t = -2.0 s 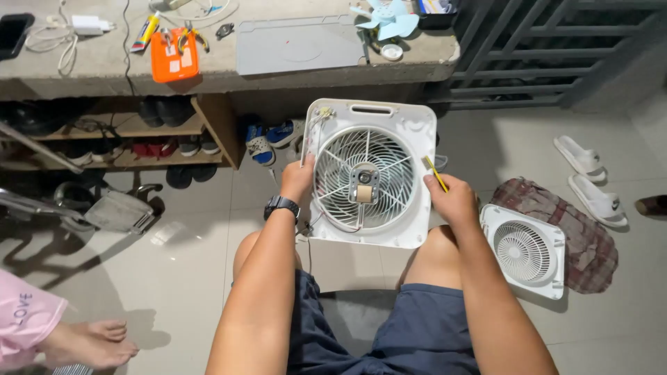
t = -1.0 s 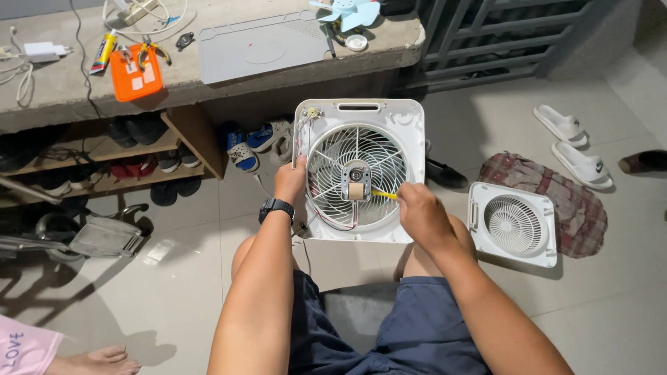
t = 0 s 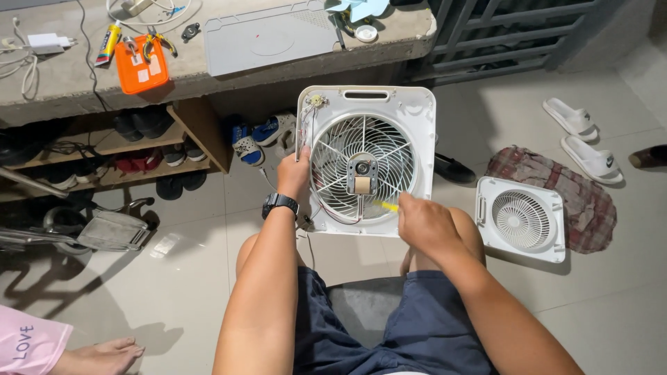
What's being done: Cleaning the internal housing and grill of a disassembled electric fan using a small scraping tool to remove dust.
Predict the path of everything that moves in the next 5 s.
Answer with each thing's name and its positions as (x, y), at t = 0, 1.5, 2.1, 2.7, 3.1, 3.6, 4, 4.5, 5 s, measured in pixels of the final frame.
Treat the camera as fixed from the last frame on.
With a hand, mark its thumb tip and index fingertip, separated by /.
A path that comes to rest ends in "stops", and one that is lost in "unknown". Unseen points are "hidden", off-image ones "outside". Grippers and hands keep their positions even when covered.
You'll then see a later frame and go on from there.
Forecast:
small yellow cleaning tool: (393, 207) (400, 198) (401, 199) (427, 167) (415, 164) (411, 147) (417, 143) (390, 202) (376, 217)
right hand: (406, 212)/(405, 212) (410, 195)/(411, 192) (410, 198)/(413, 202) (438, 168)/(437, 167) (425, 154)/(426, 158) (424, 129)/(429, 136) (429, 136)/(440, 140) (396, 209)/(401, 212) (388, 220)/(388, 227)

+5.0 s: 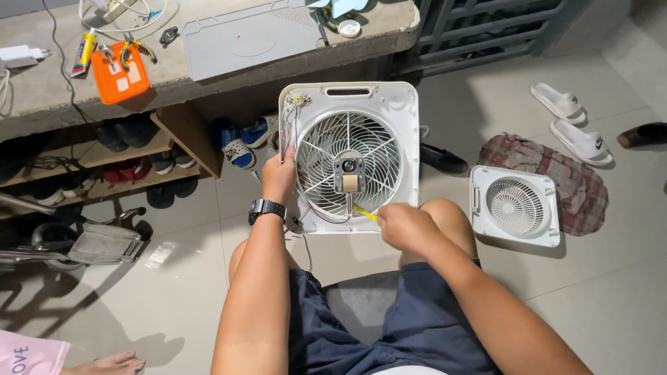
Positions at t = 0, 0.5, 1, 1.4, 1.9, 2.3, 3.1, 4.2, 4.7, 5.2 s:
small yellow cleaning tool: (370, 216) (379, 201) (372, 213) (374, 213) (375, 211) (374, 212) (384, 196) (386, 188) (383, 213) (389, 201)
right hand: (382, 218)/(383, 226) (394, 196)/(396, 201) (383, 212)/(381, 214) (386, 212)/(382, 215) (385, 214)/(393, 225) (386, 214)/(389, 224) (398, 195)/(400, 205) (396, 192)/(402, 199) (396, 202)/(396, 209) (399, 196)/(402, 204)

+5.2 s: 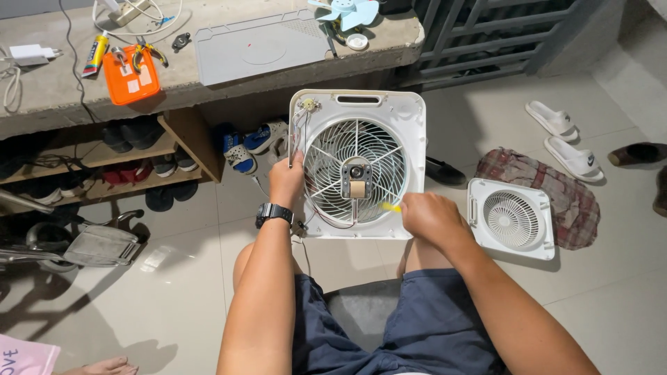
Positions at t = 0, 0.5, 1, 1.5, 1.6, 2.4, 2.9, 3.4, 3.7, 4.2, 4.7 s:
small yellow cleaning tool: (394, 208) (392, 197) (391, 194) (387, 209) (385, 211) (384, 217) (399, 195) (382, 211) (394, 194) (377, 222) (388, 204)
right hand: (404, 204)/(406, 212) (403, 197)/(411, 200) (403, 197)/(410, 204) (397, 214)/(402, 216) (397, 212)/(401, 216) (396, 214)/(390, 210) (410, 191)/(414, 192) (397, 209)/(393, 205) (405, 201)/(407, 199) (389, 223)/(387, 225) (399, 196)/(402, 200)

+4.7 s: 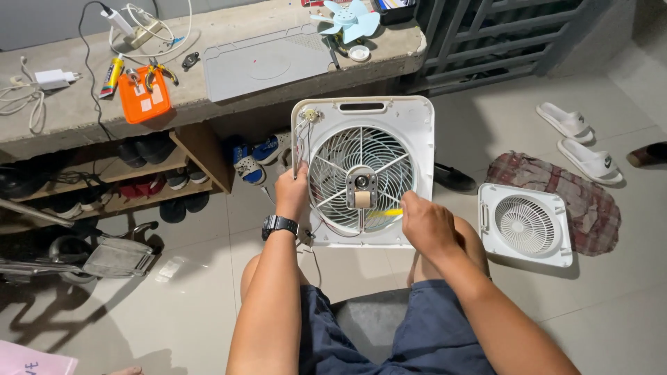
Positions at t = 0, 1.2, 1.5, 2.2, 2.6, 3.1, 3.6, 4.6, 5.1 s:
small yellow cleaning tool: (393, 213) (391, 222) (403, 204) (395, 223) (397, 211) (387, 214) (395, 213) (399, 208) (401, 200)
right hand: (403, 204)/(406, 208) (407, 221)/(399, 218) (419, 205)/(414, 202) (413, 223)/(405, 221) (418, 213)/(406, 210) (412, 213)/(394, 208) (416, 209)/(403, 207) (412, 208)/(411, 203) (417, 199)/(412, 200)

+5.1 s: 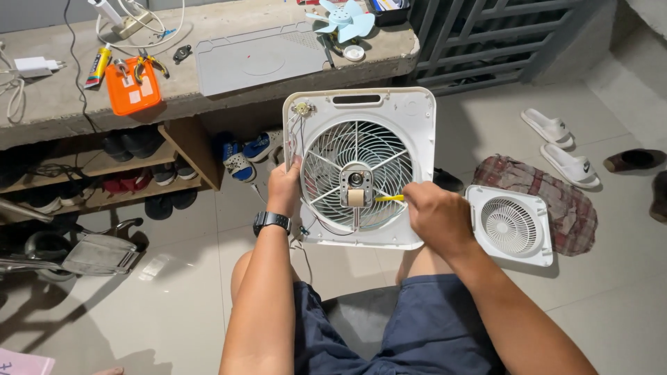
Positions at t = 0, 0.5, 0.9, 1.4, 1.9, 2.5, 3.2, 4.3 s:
small yellow cleaning tool: (395, 198) (393, 200) (394, 198) (385, 200) (387, 201) (378, 222) (392, 212) (391, 204)
right hand: (411, 197)/(405, 198) (404, 206)/(403, 204) (405, 203)/(407, 203) (393, 211)/(396, 213) (394, 211)/(400, 215) (391, 229)/(389, 228) (410, 213)/(403, 212) (409, 217)/(402, 214)

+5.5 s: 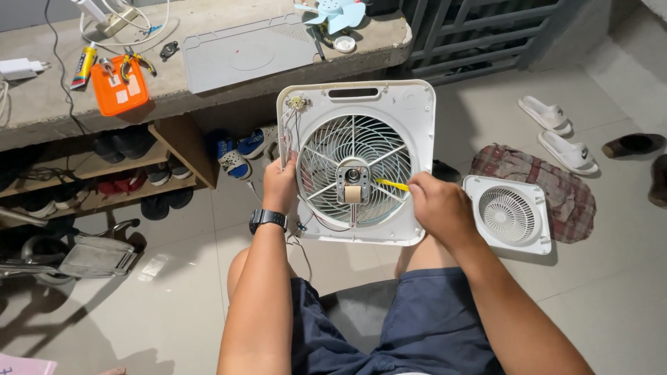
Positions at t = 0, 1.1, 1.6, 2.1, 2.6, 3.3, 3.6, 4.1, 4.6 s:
small yellow cleaning tool: (397, 185) (391, 202) (388, 198) (371, 221) (384, 217) (379, 222) (380, 219) (377, 217) (381, 211)
right hand: (412, 187)/(410, 185) (406, 210)/(401, 203) (407, 208)/(397, 203) (386, 226)/(376, 222) (401, 217)/(396, 216) (396, 223)/(387, 218) (401, 220)/(389, 218) (398, 218)/(391, 217) (401, 215)/(394, 212)

